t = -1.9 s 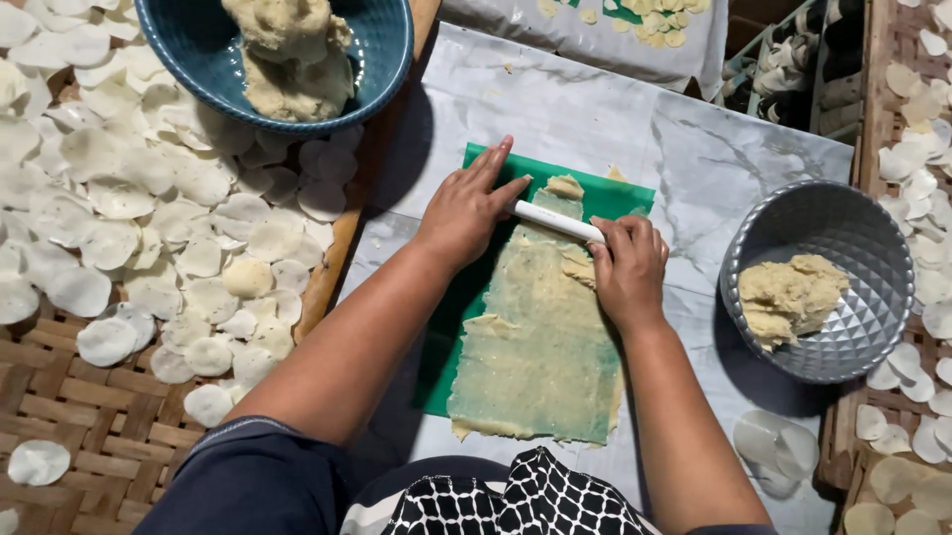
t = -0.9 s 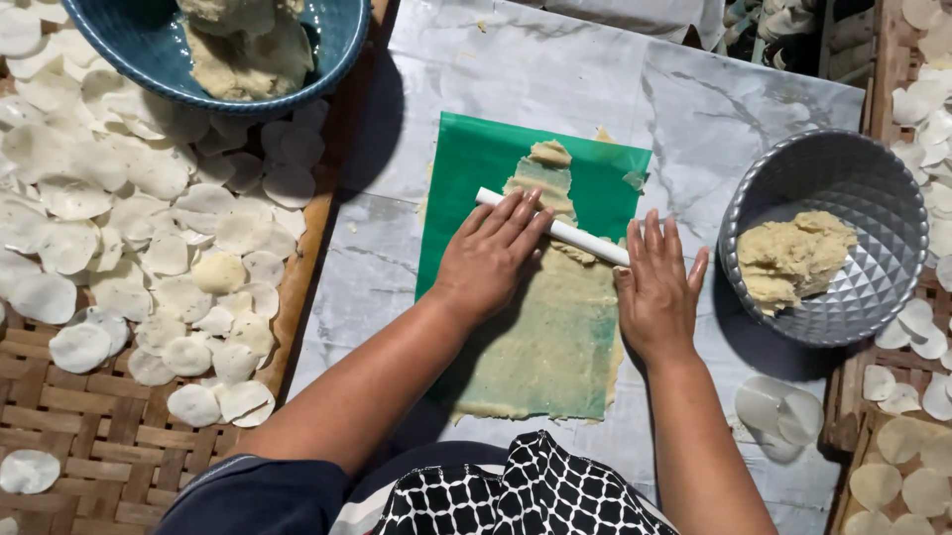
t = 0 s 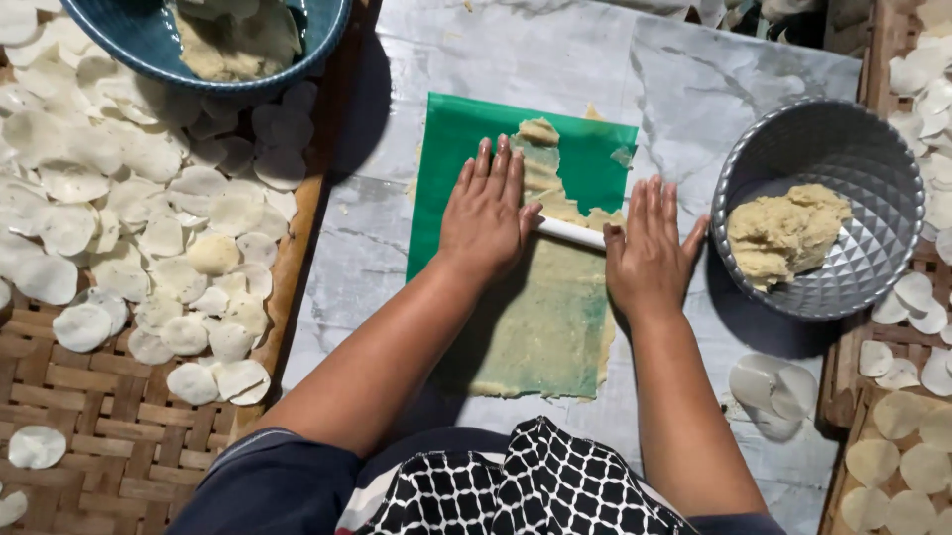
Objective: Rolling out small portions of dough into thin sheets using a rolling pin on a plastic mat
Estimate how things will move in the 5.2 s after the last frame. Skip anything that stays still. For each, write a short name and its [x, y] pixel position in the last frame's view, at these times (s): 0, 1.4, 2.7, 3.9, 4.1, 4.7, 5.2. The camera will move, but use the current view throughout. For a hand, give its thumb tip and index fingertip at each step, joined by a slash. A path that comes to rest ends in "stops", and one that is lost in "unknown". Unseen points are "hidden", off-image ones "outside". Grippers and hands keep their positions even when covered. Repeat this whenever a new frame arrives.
white rolling pin: [565, 232] [561, 221] [560, 222] [551, 234] [553, 197] [549, 183] [550, 233]
left hand: [540, 204]/[517, 154] [528, 222]/[536, 201] [508, 211]/[518, 174] [509, 257]/[497, 198] [518, 180]/[500, 123] [513, 134]/[495, 85] [510, 235]/[512, 180]
right hand: [612, 229]/[641, 183] [593, 242]/[590, 210] [595, 252]/[606, 210] [571, 291]/[611, 236] [575, 206]/[618, 155] [584, 157]/[627, 120] [596, 260]/[597, 222]

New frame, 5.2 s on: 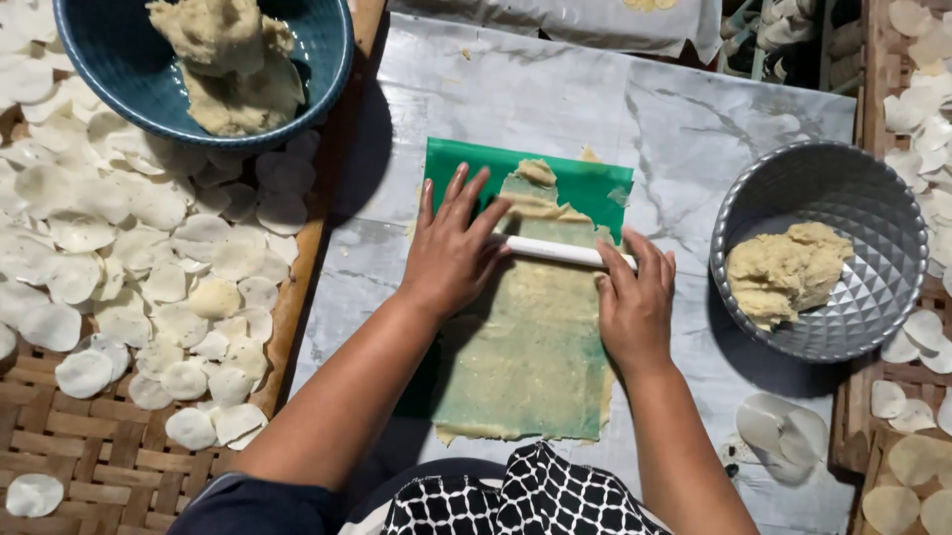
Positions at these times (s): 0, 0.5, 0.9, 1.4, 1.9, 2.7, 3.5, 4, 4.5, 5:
white rolling pin: [550, 251] [548, 212] [546, 214] [539, 219] [530, 214] [529, 169] [538, 170] [543, 167] [559, 164] [576, 196]
small scrap of dough: [535, 172] [535, 172] [535, 172] [535, 172] [535, 172] [535, 172] [523, 139] [585, 160] [593, 202] hidden
left hand: [510, 253]/[511, 199] [494, 202]/[507, 181] [502, 221]/[507, 168] [499, 242]/[490, 181] [494, 221]/[483, 164] [493, 127]/[472, 79] [498, 125]/[472, 74] [494, 111]/[471, 65] [497, 105]/[474, 58] [518, 121]/[489, 68]
right hand: [597, 277]/[597, 240] [587, 236]/[585, 196] [570, 251]/[601, 193] [556, 276]/[592, 214] [548, 263]/[589, 201] [557, 157]/[596, 109] [533, 155]/[534, 140] [605, 169]/[600, 158] [631, 197]/[618, 159] [654, 218]/[638, 175]

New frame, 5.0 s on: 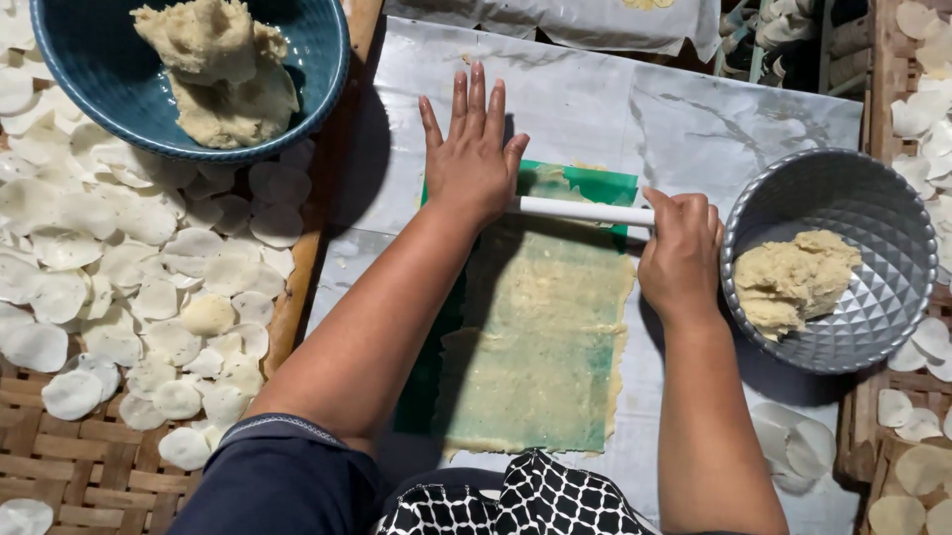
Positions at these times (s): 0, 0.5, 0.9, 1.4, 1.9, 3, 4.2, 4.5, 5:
white rolling pin: [582, 211] [584, 227] [582, 210] [579, 216] [575, 224] [572, 192] [572, 172] [567, 235] [540, 301]
left hand: [522, 134]/[492, 81] [524, 139]/[493, 86] [524, 128]/[490, 83] [522, 150]/[498, 94] [522, 171]/[499, 121] [523, 130]/[501, 82] [537, 113]/[510, 59] [528, 242]/[512, 180] [509, 274]/[496, 219]
right hand: [661, 234]/[645, 191] [618, 249]/[635, 224] [627, 233]/[628, 185] [620, 232]/[645, 185] [614, 243]/[644, 195] [615, 190]/[645, 152] [615, 154]/[666, 111] [620, 272]/[645, 241] [579, 298]/[601, 248]

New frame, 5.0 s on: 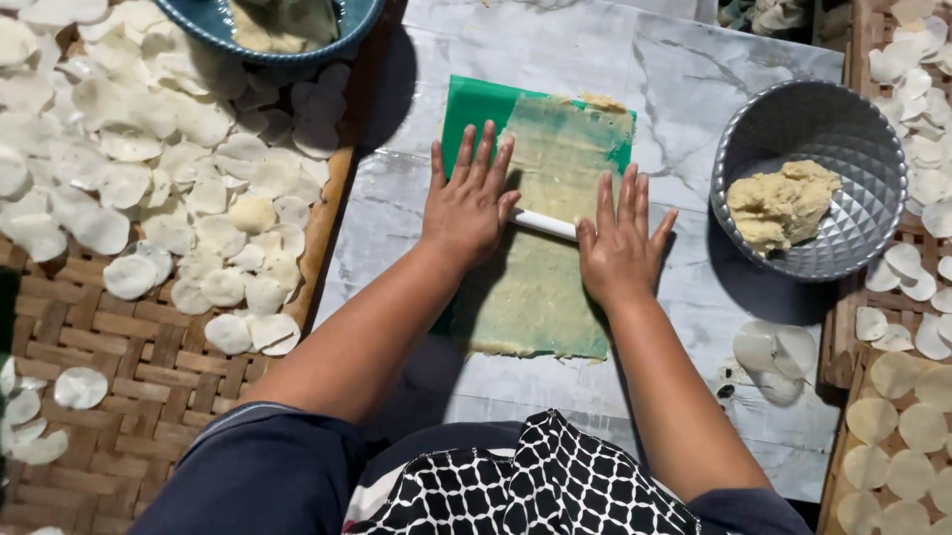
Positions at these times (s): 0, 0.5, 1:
white rolling pin: [546, 224] [530, 248] [545, 264]
left hand: [518, 194]/[507, 142] [494, 200]/[478, 151] [509, 179]/[490, 124]
right hand: [583, 224]/[605, 176] [577, 238]/[598, 195] [610, 220]/[644, 188]

